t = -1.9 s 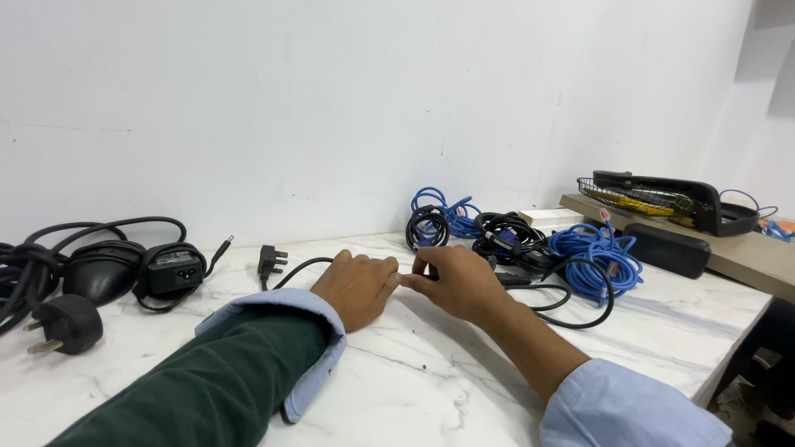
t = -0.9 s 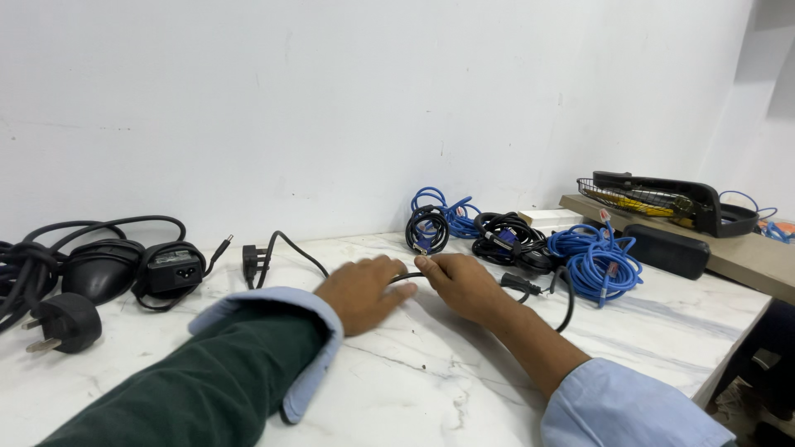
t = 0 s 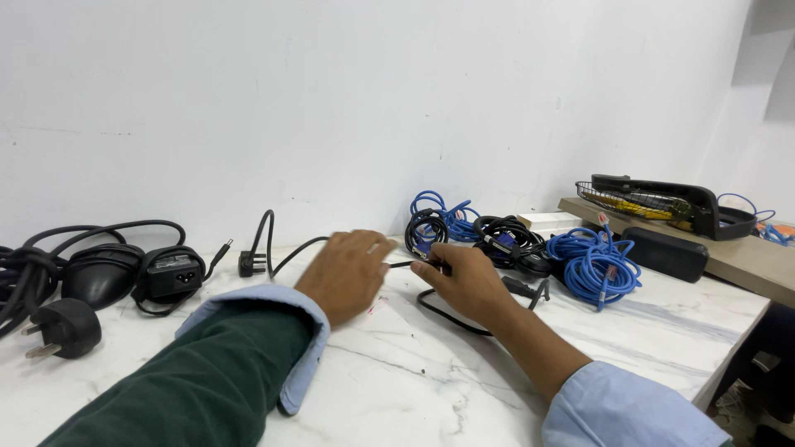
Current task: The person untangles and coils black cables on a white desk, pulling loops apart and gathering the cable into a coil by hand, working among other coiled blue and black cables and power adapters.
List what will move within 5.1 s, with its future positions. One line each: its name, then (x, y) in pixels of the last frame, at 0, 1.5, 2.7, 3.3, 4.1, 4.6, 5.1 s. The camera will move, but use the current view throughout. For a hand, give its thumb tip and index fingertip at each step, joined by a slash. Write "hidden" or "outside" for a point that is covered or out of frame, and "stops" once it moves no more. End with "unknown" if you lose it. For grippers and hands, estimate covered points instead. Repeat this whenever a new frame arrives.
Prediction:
black power cord with three-pin plug: (400, 264) (377, 226) (393, 282) (328, 252) (369, 258) (315, 259) (379, 317)
left hand: (387, 266)/(392, 244) (336, 219)/(326, 227) (400, 288)/(381, 277) (305, 235)/(287, 235) (358, 245)/(348, 243) (402, 281)/(394, 282) (396, 263)/(385, 267)
right hand: (416, 268)/(439, 274) (432, 257)/(432, 250) (409, 284)/(413, 275) (438, 292)/(440, 285) (469, 279)/(477, 275) (418, 282)/(383, 232) (391, 287)/(394, 250)

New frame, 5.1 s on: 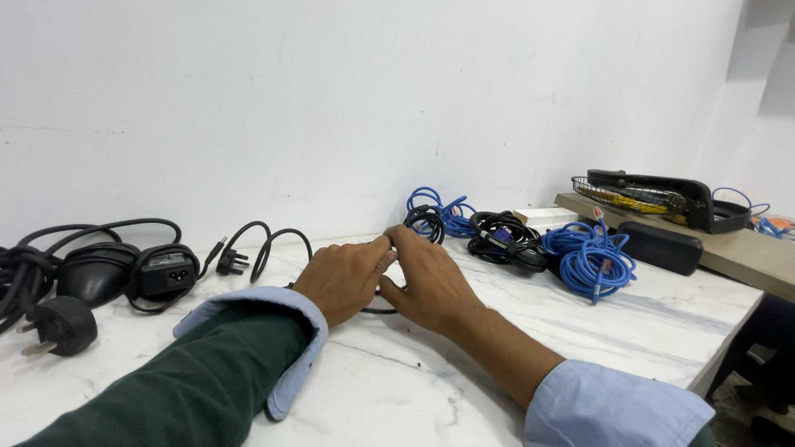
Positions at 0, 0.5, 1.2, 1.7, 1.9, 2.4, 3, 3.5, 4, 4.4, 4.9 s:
black power cord with three-pin plug: (376, 310) (389, 327) (405, 256) (437, 227) (437, 216) (408, 250) (451, 209) (403, 225) (423, 258) (418, 295) (427, 293)
left hand: (393, 257)/(382, 260) (381, 250)/(375, 248) (398, 265)/(379, 267) (351, 228)/(333, 243) (336, 204)/(326, 218) (401, 268)/(404, 248) (351, 196)/(333, 206) (289, 243)/(281, 250) (268, 243)/(279, 227) (345, 262)/(338, 247) (398, 300)/(373, 301)
right hand: (388, 280)/(391, 243) (396, 289)/(413, 224) (443, 242)/(433, 245) (509, 221)/(506, 230) (489, 228)/(497, 238) (413, 250)/(414, 244) (467, 227)/(489, 249) (515, 221)/(525, 238) (527, 239)/(536, 249) (517, 260)/(531, 258) (507, 260)/(521, 238)

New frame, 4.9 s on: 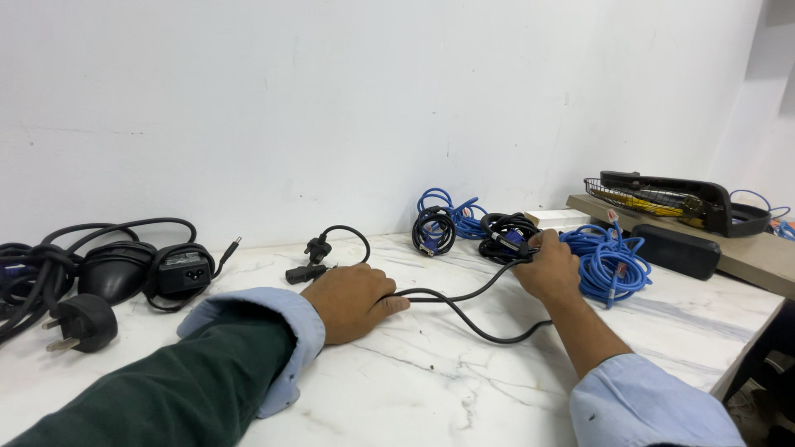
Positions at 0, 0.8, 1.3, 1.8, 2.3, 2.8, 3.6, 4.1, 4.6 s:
black power cord with three-pin plug: (437, 297) (415, 256) (418, 233) (428, 236) (412, 233) (417, 249) (419, 278) (416, 255) (419, 219)
left hand: (409, 302)/(384, 304) (383, 265)/(368, 269) (346, 251)/(329, 252) (326, 249)/(313, 242) (315, 223)/(310, 217) (324, 230)/(312, 249) (399, 280)/(387, 280) (362, 259)/(339, 268) (361, 259)/(358, 254)
right hand: (519, 265)/(533, 242) (436, 263)/(451, 266) (501, 220)/(518, 232) (561, 225)/(577, 220) (559, 251)/(590, 250) (554, 272)/(570, 252) (405, 295)/(427, 285) (442, 274)/(465, 291) (450, 231)/(454, 250)

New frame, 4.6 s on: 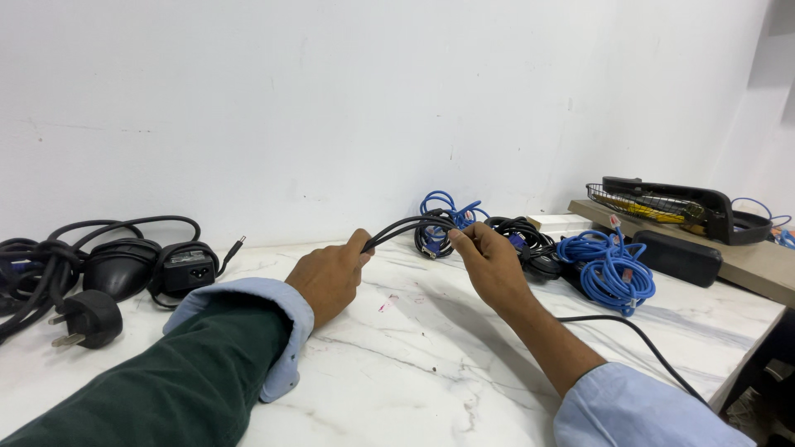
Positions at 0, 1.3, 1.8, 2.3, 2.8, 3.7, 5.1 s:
black power cord with three-pin plug: (422, 221) (390, 218) (371, 221) (409, 225) (401, 238) (416, 237) (414, 288)
left hand: (364, 259)/(361, 254) (272, 184)/(263, 193) (273, 202)/(265, 213) (393, 236)/(383, 246) (417, 252)/(400, 278) (407, 250)/(398, 262) (439, 210)/(432, 257)
right hand: (453, 233)/(457, 252) (505, 277)/(523, 283) (506, 276)/(525, 294) (433, 243)/(433, 267) (391, 294)/(401, 269) (439, 243)/(448, 233) (425, 250)/(446, 191)

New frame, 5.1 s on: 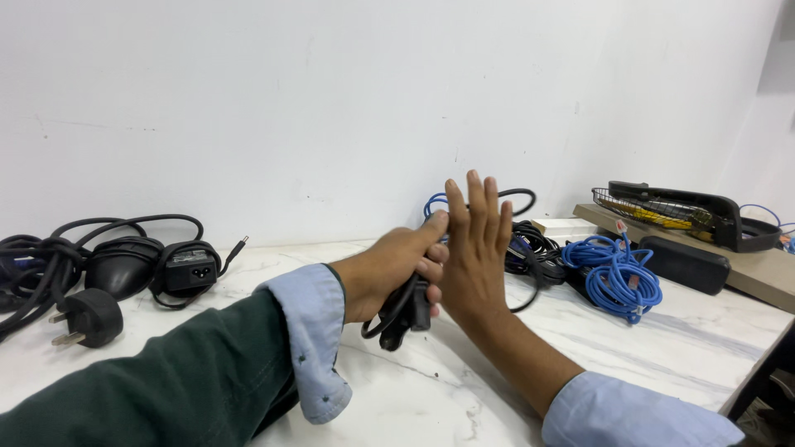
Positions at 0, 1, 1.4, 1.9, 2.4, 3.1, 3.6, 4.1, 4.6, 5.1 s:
black power cord with three-pin plug: (416, 286) (410, 257) (412, 262) (406, 290) (396, 220) (397, 276) (409, 277) (428, 276) (395, 243) (396, 269)
left hand: (442, 208)/(434, 255) (350, 263)/(394, 234) (365, 276)/(399, 242) (399, 294)/(396, 264) (403, 247)/(410, 246) (381, 278)/(365, 281) (402, 294)/(411, 265) (412, 282)/(415, 264) (379, 240)/(362, 252) (385, 260)/(377, 290)
right hand: (427, 249)/(448, 190) (406, 270)/(420, 306) (408, 264)/(422, 310) (408, 249)/(393, 321) (419, 249)/(418, 189) (407, 292)/(416, 301) (418, 303)/(447, 297) (433, 289)/(441, 286) (430, 256)/(443, 251) (401, 285)/(401, 249)

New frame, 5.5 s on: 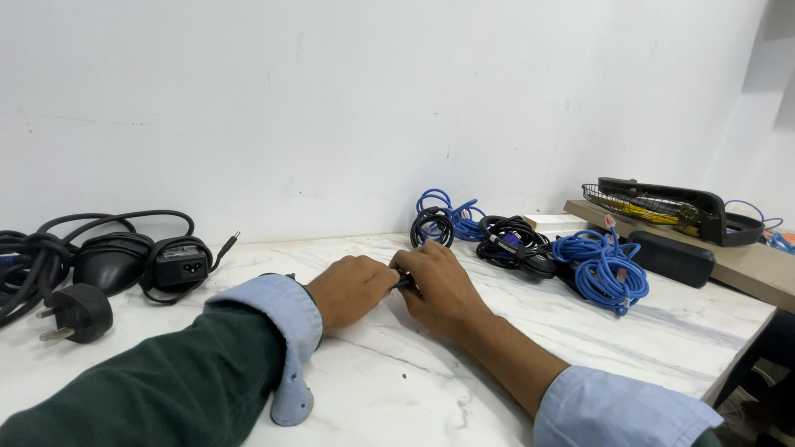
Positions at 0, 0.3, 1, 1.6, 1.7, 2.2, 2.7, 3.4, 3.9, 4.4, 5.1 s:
black power cord with three-pin plug: (404, 279) (415, 285) (354, 195) (373, 151) (369, 151) (349, 177) (383, 193) (361, 179) (339, 172) (360, 167) (352, 180)
left hand: (393, 288)/(392, 287) (409, 295)/(400, 285) (355, 193)/(351, 203) (372, 143)/(386, 163) (367, 142)/(381, 162) (344, 151)/(359, 176) (380, 157)/(396, 180) (357, 149)/(369, 176) (337, 141)/(349, 163) (369, 148)/(365, 163) (349, 164)/(362, 181)
right hand: (405, 286)/(397, 272) (415, 297)/(431, 300) (419, 281)/(441, 212) (371, 295)/(378, 224) (361, 294)/(374, 231) (393, 253)/(394, 260) (362, 290)/(373, 276) (382, 266)/(392, 253) (403, 261)/(406, 237) (408, 263)/(404, 256) (397, 281)/(414, 209)

